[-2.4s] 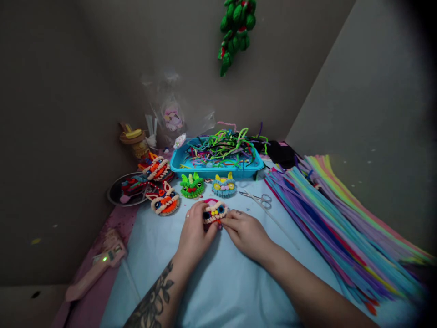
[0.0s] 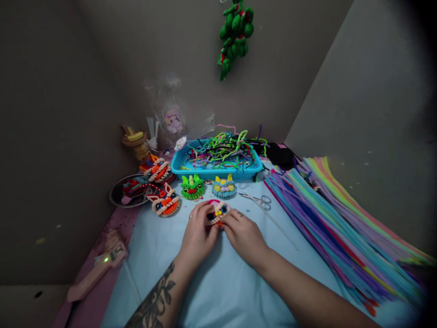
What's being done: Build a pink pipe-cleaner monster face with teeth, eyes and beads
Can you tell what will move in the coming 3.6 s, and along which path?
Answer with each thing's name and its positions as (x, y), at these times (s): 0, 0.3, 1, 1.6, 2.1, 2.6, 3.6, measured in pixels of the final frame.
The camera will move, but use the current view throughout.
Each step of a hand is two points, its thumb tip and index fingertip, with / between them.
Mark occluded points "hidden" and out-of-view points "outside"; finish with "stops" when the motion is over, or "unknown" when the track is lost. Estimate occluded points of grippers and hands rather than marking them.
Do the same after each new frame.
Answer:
right hand: (225, 223)/(219, 223) (224, 223)/(218, 223) (227, 223)/(219, 223) (225, 223)/(222, 223) (224, 223)/(222, 225) (224, 222)/(221, 224) (226, 218)/(223, 204)

